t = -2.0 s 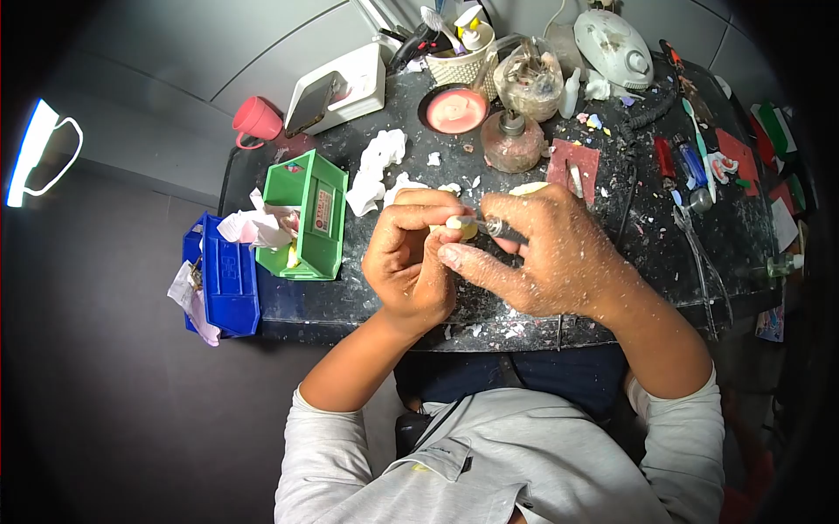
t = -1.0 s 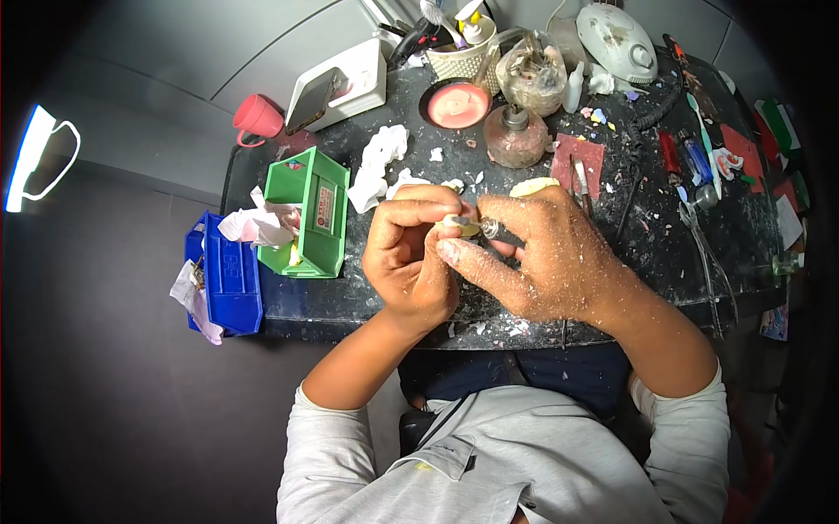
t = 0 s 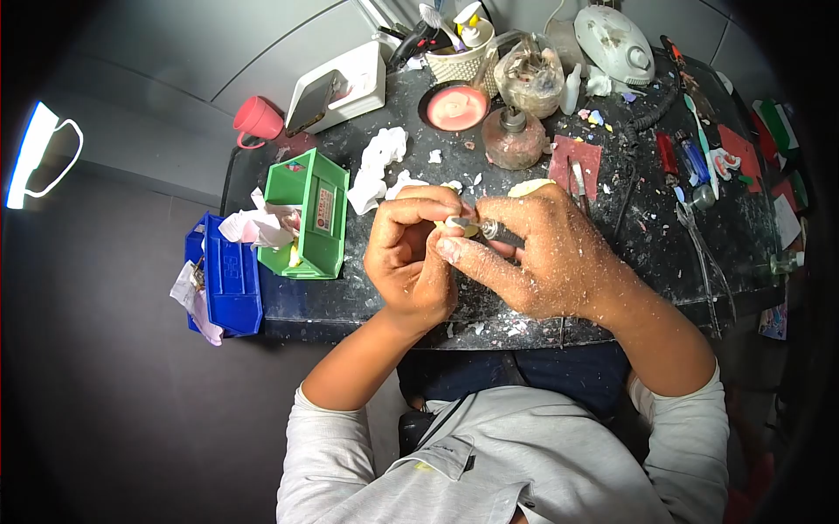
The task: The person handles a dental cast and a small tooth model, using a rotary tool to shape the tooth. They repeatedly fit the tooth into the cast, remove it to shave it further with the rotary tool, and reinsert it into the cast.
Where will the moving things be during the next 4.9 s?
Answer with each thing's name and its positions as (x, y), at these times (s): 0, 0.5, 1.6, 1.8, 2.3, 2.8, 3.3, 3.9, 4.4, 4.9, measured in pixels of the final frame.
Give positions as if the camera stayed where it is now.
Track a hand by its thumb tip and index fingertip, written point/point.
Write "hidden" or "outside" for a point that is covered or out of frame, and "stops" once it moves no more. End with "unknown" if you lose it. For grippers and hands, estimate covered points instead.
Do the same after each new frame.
small white tooth model: (452, 223) (457, 218) (452, 221) (451, 221) (446, 206) (447, 189) (475, 200) (489, 203) (482, 210) (478, 217)
rotary tool handpiece: (499, 232) (502, 229) (500, 234) (501, 232) (562, 167) (591, 172) (635, 207) stops
yellow dental arch cast: (469, 231) (469, 231) (469, 231) (469, 231) (469, 231) (469, 231) (469, 231) (454, 227) (457, 210) (469, 219)
left hand: (454, 225)/(442, 212) (458, 223)/(448, 210) (450, 221)/(443, 210) (451, 223)/(441, 211) (447, 212)/(438, 200) (440, 193)/(446, 178) (466, 203)/(458, 179) (448, 238)/(446, 214) (431, 219)/(443, 202) (466, 223)/(460, 199)
right hand: (451, 251)/(494, 251) (455, 247)/(494, 241) (452, 253)/(493, 249) (451, 253)/(491, 250) (529, 168)/(547, 168) (596, 173)/(604, 168) (483, 206)/(479, 190) (499, 208)/(499, 200) (494, 215)/(491, 205) (487, 223)/(486, 217)

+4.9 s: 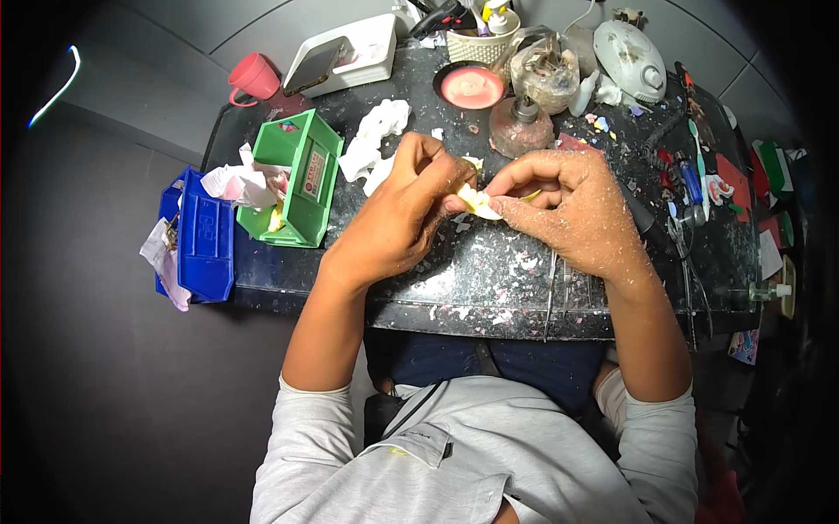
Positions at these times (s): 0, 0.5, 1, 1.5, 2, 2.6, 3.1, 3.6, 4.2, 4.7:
small white tooth model: (484, 198) (491, 210) (493, 221) (494, 223) (494, 226) (496, 222) (496, 222) (497, 221) (495, 181) (481, 179)
yellow dental arch cast: (473, 199) (475, 209) (479, 219) (476, 220) (476, 220) (483, 224) (483, 222) (485, 223) (457, 204) (469, 214)
left hand: (471, 202)/(465, 179) (471, 213)/(460, 186) (476, 232)/(468, 190) (483, 253)/(467, 197) (483, 254)/(468, 199) (479, 237)/(474, 197) (477, 234)/(474, 193) (481, 237)/(477, 194) (467, 217)/(474, 190) (472, 183)/(481, 177)
right hand: (494, 205)/(492, 199) (498, 208)/(493, 203) (500, 217)/(493, 214) (498, 220)/(494, 217) (498, 220)/(495, 218) (519, 205)/(504, 218) (523, 206)/(506, 220) (517, 215)/(505, 220) (505, 189)/(500, 178) (492, 189)/(496, 175)

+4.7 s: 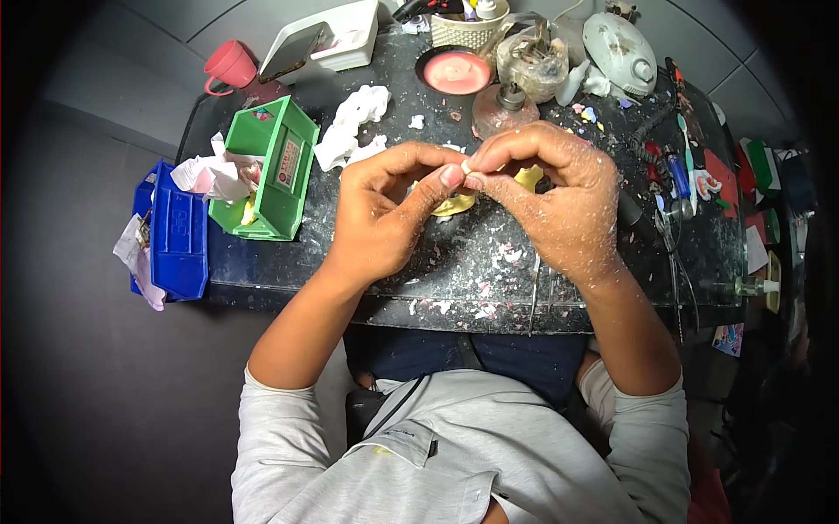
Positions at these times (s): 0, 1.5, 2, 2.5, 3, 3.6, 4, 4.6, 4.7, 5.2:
small white tooth model: (465, 168) (465, 186) (459, 186) hidden hidden hidden hidden (466, 215) (464, 216) (462, 219)
rotary tool handpiece: (631, 210) (533, 196) (531, 190) (507, 207) (505, 208) (507, 207) (507, 209) (515, 213) (512, 215) (509, 217)
left hand: (455, 172)/(465, 165) (454, 191)/(459, 172) (448, 190)/(457, 167) (443, 204)/(467, 178) (435, 207)/(463, 180) (434, 208)/(465, 181) (438, 206)/(466, 185) (444, 209)/(467, 186) (445, 211)/(466, 189) (446, 212)/(461, 190)
right hand: (477, 178)/(482, 164) (478, 200)/(480, 178) (466, 217)/(506, 195) (448, 227)/(491, 207) (448, 225)/(487, 207) (454, 224)/(492, 209) (457, 228)/(506, 213) (456, 230)/(511, 215) (456, 233)/(511, 218) (446, 238)/(490, 220)

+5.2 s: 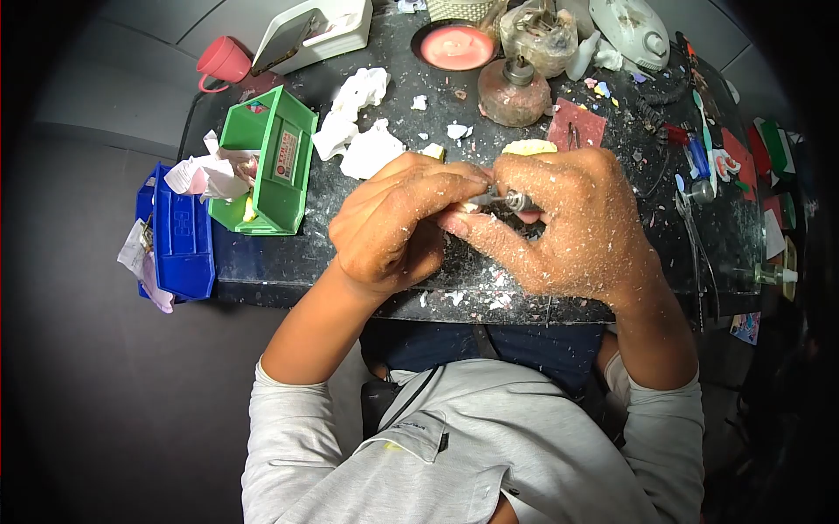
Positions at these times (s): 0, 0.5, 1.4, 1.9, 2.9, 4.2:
rotary tool handpiece: (522, 203) (519, 204) (516, 204) (519, 203) (515, 219) (521, 195)
left hand: (453, 199)/(467, 175) (450, 201)/(470, 175) (449, 195)/(471, 171) (453, 193)/(476, 171) (471, 217)/(458, 183) (455, 194)/(465, 165)
right hand: (452, 229)/(501, 206) (461, 228)/(509, 202) (465, 224)/(511, 194) (472, 221)/(525, 197) (453, 238)/(494, 217) (455, 217)/(513, 205)

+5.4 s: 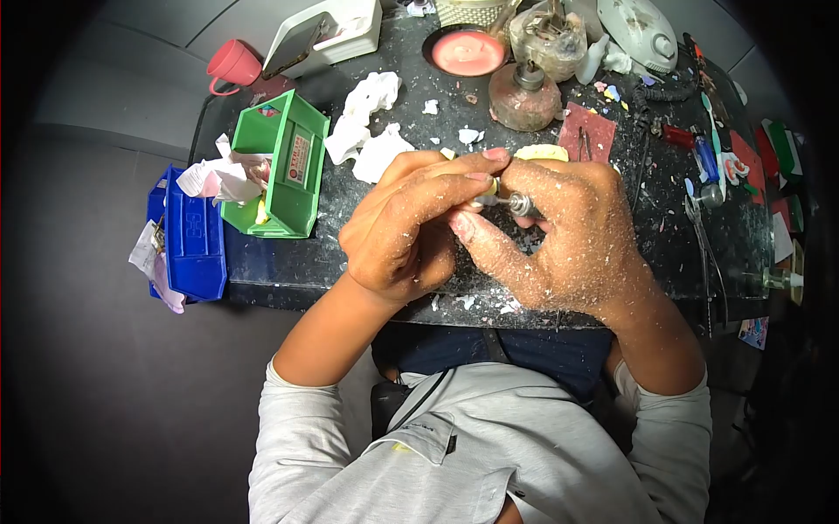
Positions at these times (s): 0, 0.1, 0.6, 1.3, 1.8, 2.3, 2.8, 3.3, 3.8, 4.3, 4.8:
small white tooth model: (476, 206) (473, 205) (474, 197) (481, 199) (468, 175) (478, 190) (479, 168) (485, 179) (487, 181) (472, 151) (484, 163)
rotary tool handpiece: (524, 206) (522, 209) (526, 203) (527, 207) (553, 188) (533, 196) (540, 185) (536, 193) (543, 192) (624, 126) (669, 200)
left hand: (460, 195)/(479, 171) (461, 197)/(480, 172) (458, 190)/(477, 167) (460, 194)/(488, 169) (467, 177)/(479, 163) (468, 195)/(476, 167) (469, 172)/(479, 167) (469, 178)/(477, 177) (476, 177)/(480, 179) (467, 154)/(478, 151) (474, 159)/(484, 164)
right hand: (467, 225)/(498, 205) (468, 225)/(501, 208) (468, 222)/(503, 208) (470, 223)/(511, 205) (491, 213)/(554, 213) (470, 218)/(513, 192) (472, 201)/(537, 207) (475, 208)/(538, 213) (483, 209)/(545, 213) (623, 139)/(629, 143) (502, 175)/(497, 142)

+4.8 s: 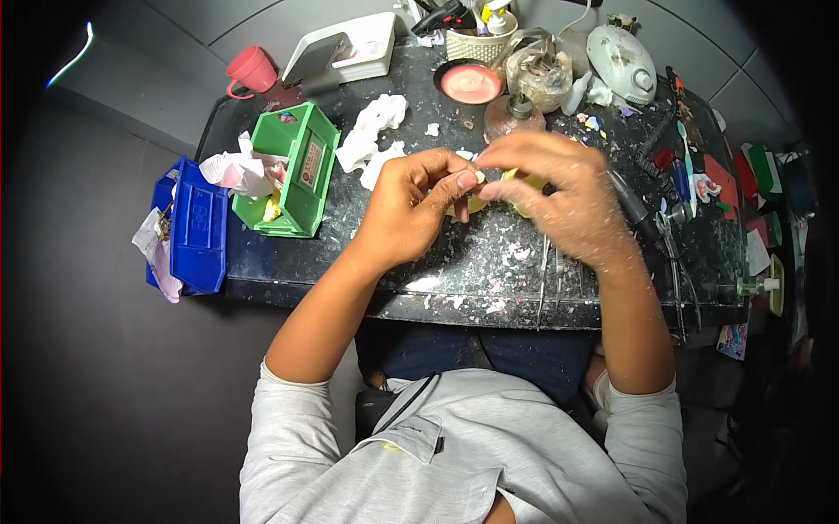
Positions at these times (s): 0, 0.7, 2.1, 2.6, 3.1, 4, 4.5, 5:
small white tooth model: (478, 177) (507, 168) (497, 210) (501, 219) (503, 223) stops
yellow dental arch cast: (469, 204) (479, 194) (492, 220) (491, 225) stops
left hand: (470, 173)/(478, 178) (453, 208)/(464, 180) (471, 234)/(484, 206) (471, 238)/(480, 211) (484, 237)/(484, 211) (487, 241)/(488, 203) (482, 231)/(490, 198) (484, 242)/(490, 201)
right hand: (494, 185)/(491, 159) (509, 172)/(511, 160) (507, 211)/(503, 214) (507, 225)/(505, 219) (509, 231)/(507, 222) (518, 228)/(514, 222) stops

